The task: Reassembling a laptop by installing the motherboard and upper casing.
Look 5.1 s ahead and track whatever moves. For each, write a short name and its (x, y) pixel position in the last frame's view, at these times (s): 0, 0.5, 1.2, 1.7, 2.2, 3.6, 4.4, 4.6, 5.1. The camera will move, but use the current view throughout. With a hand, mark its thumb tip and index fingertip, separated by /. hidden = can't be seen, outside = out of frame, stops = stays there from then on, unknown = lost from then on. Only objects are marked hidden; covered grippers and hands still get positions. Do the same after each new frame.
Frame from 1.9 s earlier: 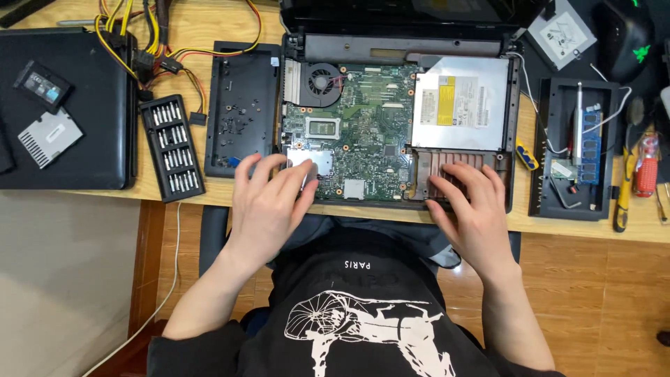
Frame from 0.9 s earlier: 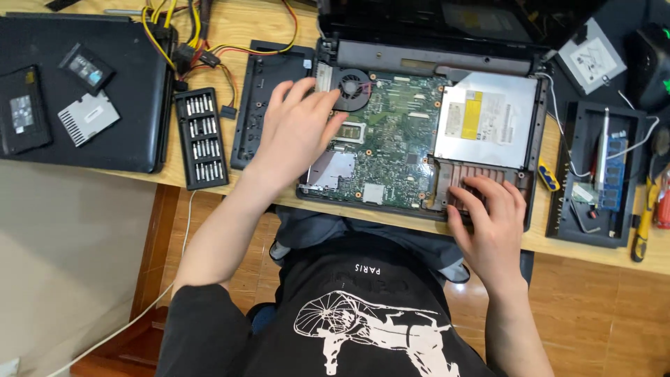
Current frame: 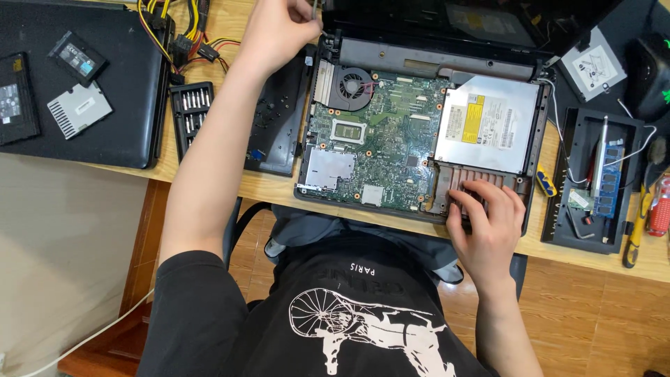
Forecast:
grey laptop upper casing with touchpad: hidden hidden hidden hidden hidden outside outside outside (606, 174)
slim grey metal precision screwdriver: (315, 10) (310, 13) (302, 16) (312, 10) hidden hidden hidden hidden hidden
left hand: (319, 25)/(309, 20) (317, 41)/(311, 35) (306, 26)/(307, 28) (316, 24)/(315, 27) (337, 8)/(317, 9) (380, 211)/(400, 193) (420, 228)/(440, 216) (423, 238)/(442, 199) (403, 174)/(410, 149)
right hand: (455, 204)/(456, 192) (456, 202)/(458, 193) (458, 202)/(458, 192) (456, 202)/(457, 192) (460, 202)/(459, 192) outside outside outside (559, 284)/(607, 256)

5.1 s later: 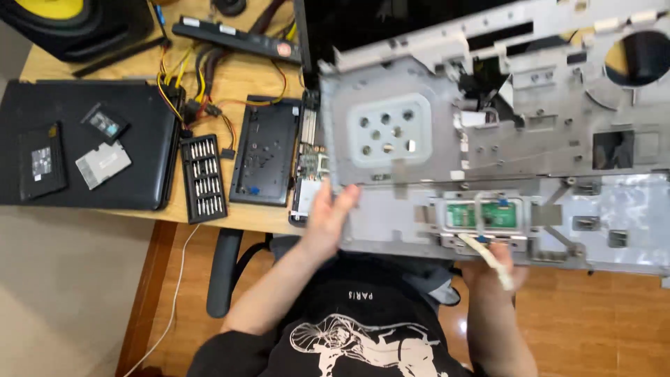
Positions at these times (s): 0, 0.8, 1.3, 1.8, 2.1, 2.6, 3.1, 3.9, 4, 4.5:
grey laptop upper casing with touchpad: (497, 147) (272, 151) (347, 111) (375, 136) (361, 148) (362, 147) (372, 147) (370, 151) (368, 152) (372, 143)
left hand: (348, 187)/(351, 168) (346, 181)/(368, 150) (328, 186)/(356, 164) (331, 200)/(342, 185) (321, 192)/(309, 153) (312, 187)/(311, 159) (345, 199)/(352, 188) (359, 199)/(359, 188) stops
right hand: (505, 247)/(535, 214) (345, 246)/(339, 194) (467, 128)/(453, 128) (470, 125)/(458, 122) (458, 143)/(461, 136) (479, 150)/(479, 146) (426, 190)/(424, 183) (377, 209)/(375, 200) (376, 209)/(375, 199) (370, 207)/(374, 199)

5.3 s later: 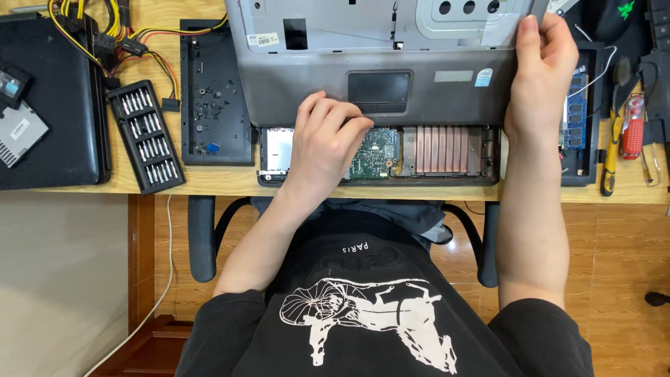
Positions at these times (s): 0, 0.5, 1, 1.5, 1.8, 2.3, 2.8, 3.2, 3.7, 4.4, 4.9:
left hand: (366, 130)/(366, 123) (369, 142)/(377, 130) (374, 136)/(374, 126) (373, 140)/(370, 137) (371, 141)/(368, 138) (369, 143)/(369, 136) (369, 147)/(372, 136) (366, 152)/(372, 137) (358, 155)/(373, 133) (355, 157)/(371, 130) (354, 155)/(373, 127)
right hand: (527, 22)/(518, 20) (516, 30)/(531, 10) (386, 134)/(385, 123) (386, 131)/(385, 123) (385, 129)/(383, 136) (383, 126)/(373, 127) (381, 128)/(375, 127) (384, 135)/(378, 127) (388, 138)/(381, 128) (397, 155)/(379, 138) (397, 154)/(379, 140)

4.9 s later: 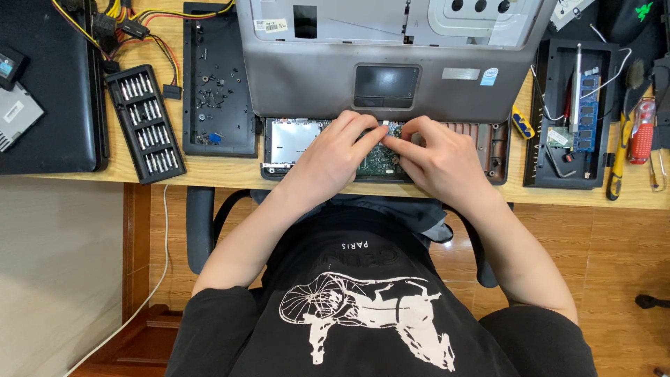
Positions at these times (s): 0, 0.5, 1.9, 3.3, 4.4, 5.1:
yellow and blue screwdriver: (521, 124) (521, 124) (521, 124) (521, 124) (532, 121) (472, 150)
left hand: (361, 153)/(382, 125) (354, 152)/(386, 119) (346, 148)/(382, 132) (356, 142)/(386, 130) (354, 151)/(381, 134) (353, 150)/(371, 137)
right hand: (404, 153)/(387, 138) (428, 139)/(412, 130) (629, 115)/(623, 100) (655, 161)/(660, 163) (523, 129)/(541, 122) (491, 132)/(503, 145)

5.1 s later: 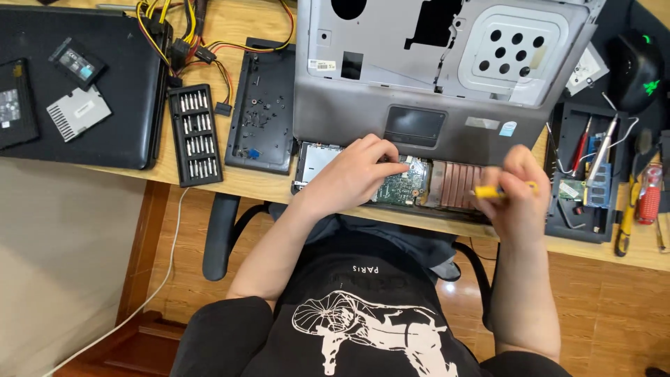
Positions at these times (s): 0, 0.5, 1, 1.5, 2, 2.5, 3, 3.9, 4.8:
grey laptop upper casing with touchpad: (427, 68) (427, 68) (427, 68) (427, 68) (427, 68) (427, 68) (427, 68) (427, 68) (427, 129)
yellow and blue screwdriver: (494, 192) (472, 190) (477, 190) (469, 187) (476, 187) (468, 192) (475, 187) (508, 184) (556, 190)
left hand: (386, 178)/(405, 168) (386, 177)/(405, 167) (385, 177)/(404, 168) (386, 178)/(406, 168) (386, 178)/(406, 169) (386, 178)/(405, 168) (384, 178)/(403, 168) (379, 183)/(405, 175) (309, 147)/(296, 134)
right hand: (513, 178)/(522, 192) (447, 190)/(441, 183) (450, 182)/(441, 183) (442, 179)/(434, 181) (458, 170)/(443, 180) (444, 178)/(432, 182) (454, 171)/(440, 181) (491, 164)/(468, 170) (542, 173)/(558, 160)

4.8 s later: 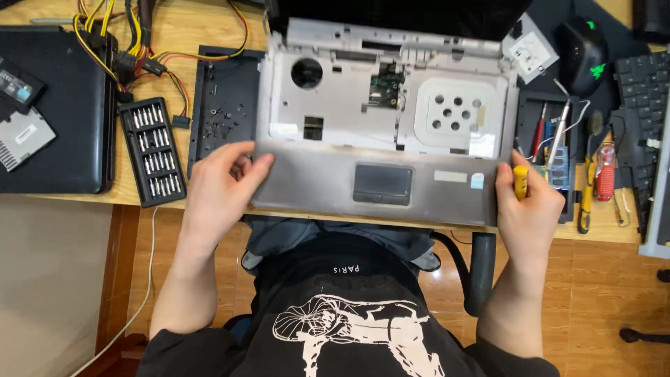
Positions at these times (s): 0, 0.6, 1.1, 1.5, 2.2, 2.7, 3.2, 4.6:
grey laptop upper casing with touchpad: (387, 131) (382, 132) (380, 136) (387, 132) (372, 141) (372, 135) (377, 135) (388, 143)
yellow and blue screwdriver: (520, 178) (509, 177) (495, 173) (500, 161) (507, 125) hidden hidden hidden
left hand: (267, 162)/(252, 148) (277, 165)/(258, 157) (378, 222)/(392, 179) (360, 216)/(376, 172) (319, 223)/(315, 179) (295, 215)/(305, 185) (318, 216)/(334, 189) (341, 220)/(364, 199)
right hand: (506, 163)/(520, 148) (495, 163)/(503, 153) (489, 167)/(501, 148) (487, 157)/(499, 142) (511, 151)/(512, 133) (393, 230)/(390, 198) (411, 214)/(393, 201) (445, 221)/(434, 206)

